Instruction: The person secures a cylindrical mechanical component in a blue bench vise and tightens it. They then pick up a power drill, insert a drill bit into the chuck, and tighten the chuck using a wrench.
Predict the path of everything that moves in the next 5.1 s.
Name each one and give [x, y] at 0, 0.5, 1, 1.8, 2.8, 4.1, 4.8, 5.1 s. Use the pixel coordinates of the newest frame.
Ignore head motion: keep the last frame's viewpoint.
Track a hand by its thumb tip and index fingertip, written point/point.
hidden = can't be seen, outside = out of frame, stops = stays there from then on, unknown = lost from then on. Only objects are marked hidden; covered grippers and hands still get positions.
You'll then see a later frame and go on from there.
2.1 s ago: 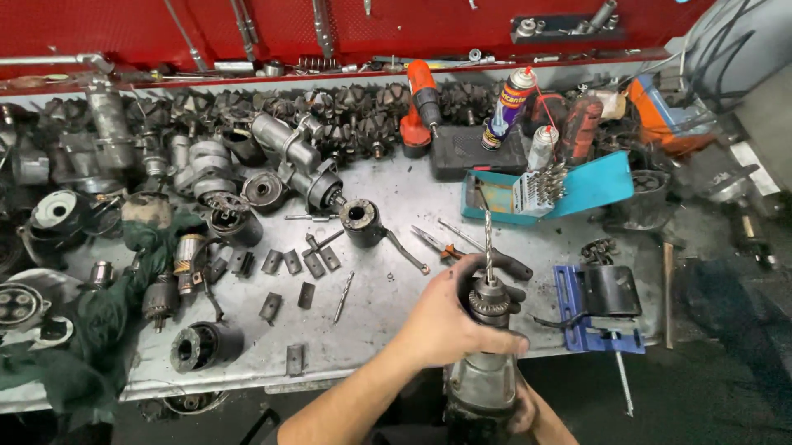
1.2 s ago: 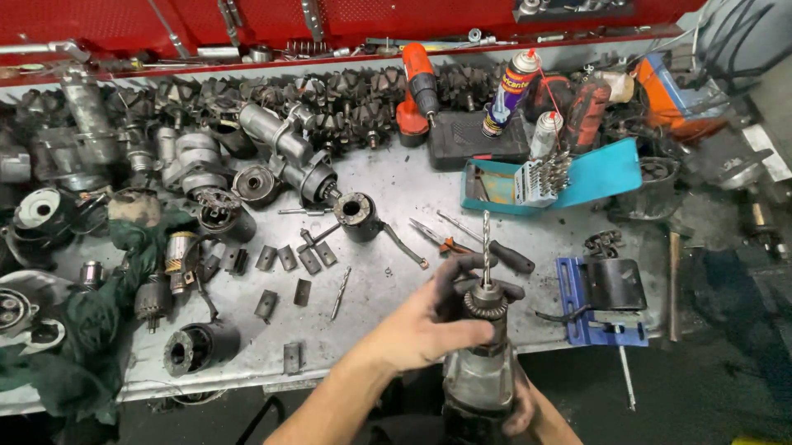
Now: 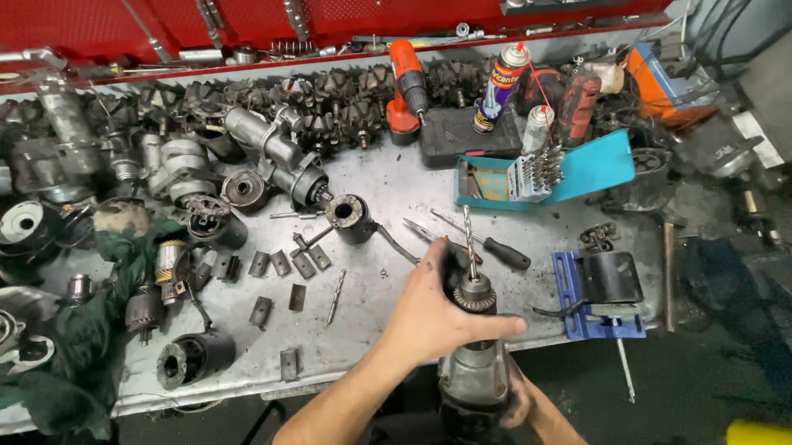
large silver power drill: [474, 376] [471, 374] [468, 365] [466, 374] [477, 380] [454, 352] [455, 361] [456, 359]
steel twist drill bit: [470, 242] [465, 240] [453, 233] [445, 244] [464, 252] [426, 231] [433, 234] [393, 247]
left hand: [511, 330]/[468, 252] [497, 331]/[477, 251] [494, 318]/[471, 246] [493, 322]/[461, 260] [494, 344]/[504, 278] [442, 269]/[460, 266] [466, 296]/[465, 281] [469, 296]/[467, 277]
right hand: outside/[458, 410] [493, 442]/[460, 371] [497, 416]/[462, 336] [497, 424]/[454, 346] [512, 437]/[470, 365] outside/[483, 431] outside outside

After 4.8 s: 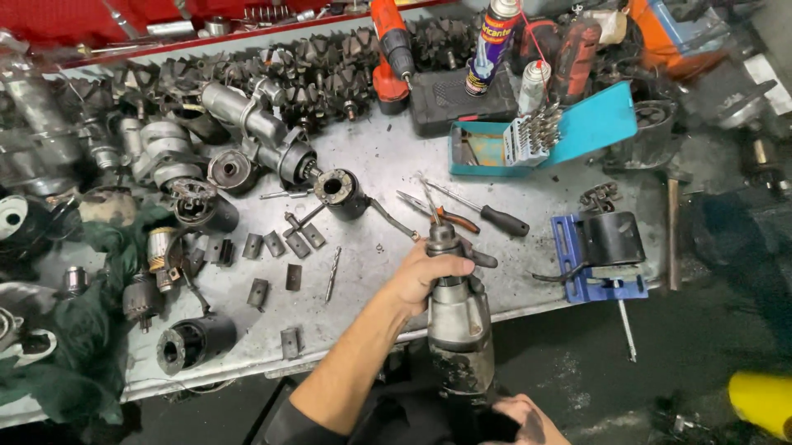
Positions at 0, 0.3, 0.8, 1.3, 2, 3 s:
large silver power drill: [459, 329] [460, 327] [459, 321] [404, 340] [407, 349] [407, 354]
steel twist drill bit: [431, 203] [389, 218] [389, 218] hidden hidden [385, 225]
left hand: [467, 265]/[465, 250] [470, 265]/[467, 246] [458, 257]/[459, 246] [388, 287]/[387, 275] [390, 295]/[397, 277] [409, 298]/[410, 285]
right hand: [488, 437]/[494, 408] [487, 440]/[492, 409] [518, 413]/[502, 401] outside/[476, 439] [401, 282]/[400, 273] [368, 189]/[387, 192]

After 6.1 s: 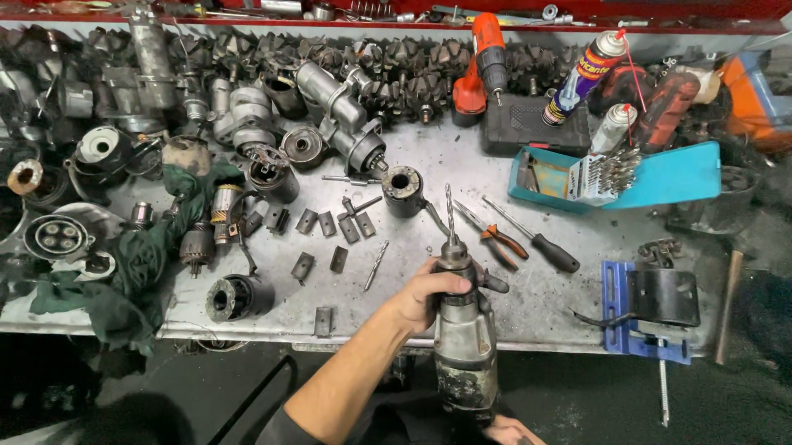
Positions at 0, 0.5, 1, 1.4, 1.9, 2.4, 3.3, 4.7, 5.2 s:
large silver power drill: [465, 346] [451, 330] [442, 326] [461, 337] [475, 349] [423, 341] [368, 372] [345, 343] [410, 301]
steel twist drill bit: [450, 213] [408, 200] [371, 207] [383, 210] [403, 217] [392, 214] [284, 247] [284, 248] [381, 200]
T-handle chuck key: [356, 208] [356, 208] [356, 208] [356, 208] [356, 208] [356, 208] [356, 208] [361, 195] [460, 242]
left hand: [464, 286]/[476, 276] [446, 267]/[449, 262] [418, 241]/[421, 245] [429, 268]/[432, 251] [441, 263]/[458, 262] [399, 253]/[424, 259] [319, 314]/[333, 278] [326, 312]/[337, 298] [382, 242]/[409, 250]

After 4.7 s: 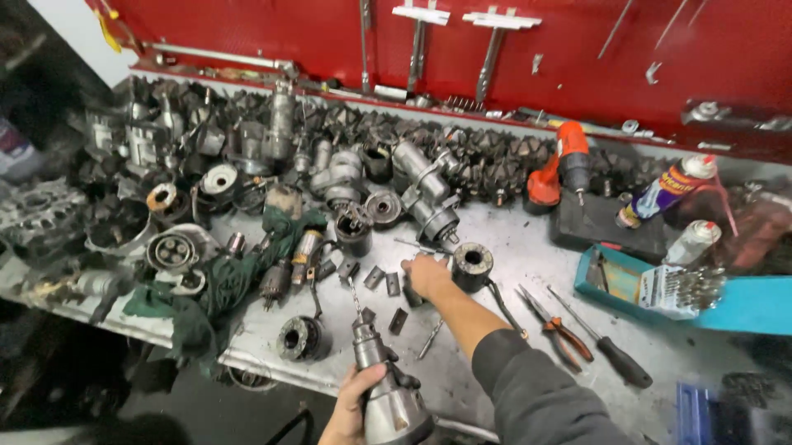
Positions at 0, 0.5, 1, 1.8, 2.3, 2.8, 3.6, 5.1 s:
large silver power drill: [391, 405] [464, 377] [566, 431] [547, 437] [552, 439] [545, 436] [515, 433] [528, 440]
steel twist drill bit: [354, 297] [452, 271] [604, 290] [574, 282] [591, 282] [579, 280] [534, 279] [549, 286]
T-handle chuck key: [423, 261] [529, 328] [666, 353] [622, 334] [638, 345] [587, 406] [568, 406] [600, 332]
left hand: [380, 368]/[390, 357] [447, 311]/[469, 324] [595, 367]/[608, 367] [580, 371]/[578, 371] [596, 364]/[592, 363] [575, 354]/[576, 353] [523, 349]/[543, 364] [550, 355]/[569, 348]
right hand: [414, 277]/[408, 272] [511, 333]/[513, 313] [635, 355]/[634, 333] [608, 326]/[589, 322] [628, 326]/[622, 323] [577, 389]/[556, 398] [551, 419]/[520, 414] [589, 320]/[561, 331]

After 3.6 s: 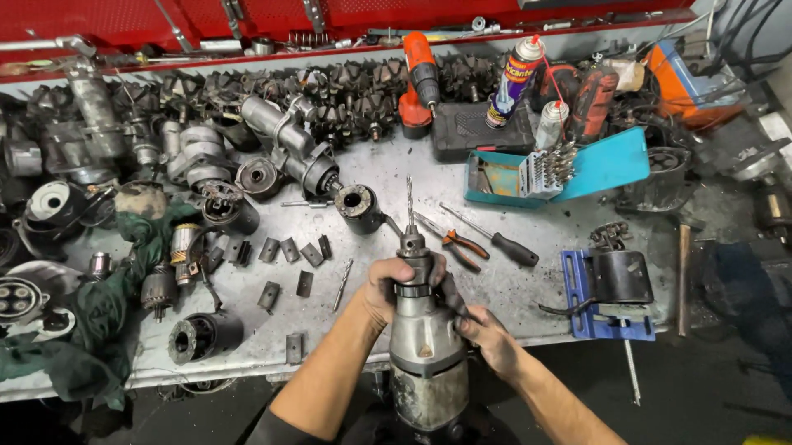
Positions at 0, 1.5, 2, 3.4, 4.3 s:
steel twist drill bit: [410, 200] [424, 203] [431, 196] [421, 199] [414, 201]
T-handle chuck key: [460, 309] [467, 238] [469, 244] [459, 256] [449, 233]
left hand: [405, 274]/[431, 280] [437, 268]/[456, 254] [446, 265]/[464, 259] [432, 267]/[451, 261] [421, 268]/[443, 271]
right hand: [460, 322]/[438, 326] [461, 224]/[445, 241] [467, 218]/[468, 218] [467, 286]/[447, 226] [437, 259]/[436, 234]

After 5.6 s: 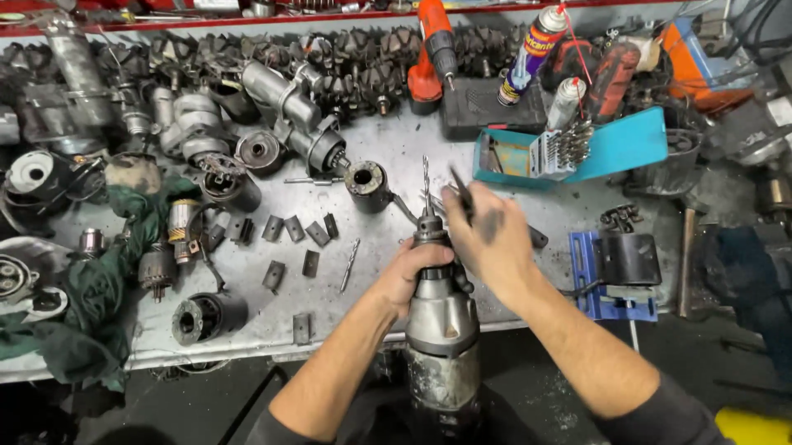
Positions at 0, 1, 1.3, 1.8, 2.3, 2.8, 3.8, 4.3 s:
large silver power drill: [442, 336] [420, 334] [420, 331] [420, 326] [423, 330] [435, 337] [440, 344] [449, 360]
steel twist drill bit: [427, 180] [385, 180] [385, 189] [383, 182] [391, 182] [421, 180] [413, 191] [424, 213]
T-handle chuck key: [460, 195] [449, 296] [449, 296] [453, 293] [473, 257] [453, 222] [442, 237] [439, 239]
left hand: [444, 252]/[452, 248] [415, 250]/[417, 243] [385, 256]/[411, 253] [415, 252]/[411, 242] [396, 231]/[417, 250] [424, 237]/[440, 248] [425, 245]/[445, 254] [428, 254]/[447, 254]
right hand: [447, 196]/[464, 208] [439, 307]/[408, 326] [434, 323]/[411, 332] [442, 307]/[414, 320] [478, 249]/[472, 276] [459, 208]/[454, 210] [426, 237]/[435, 223] [433, 228]/[440, 224]

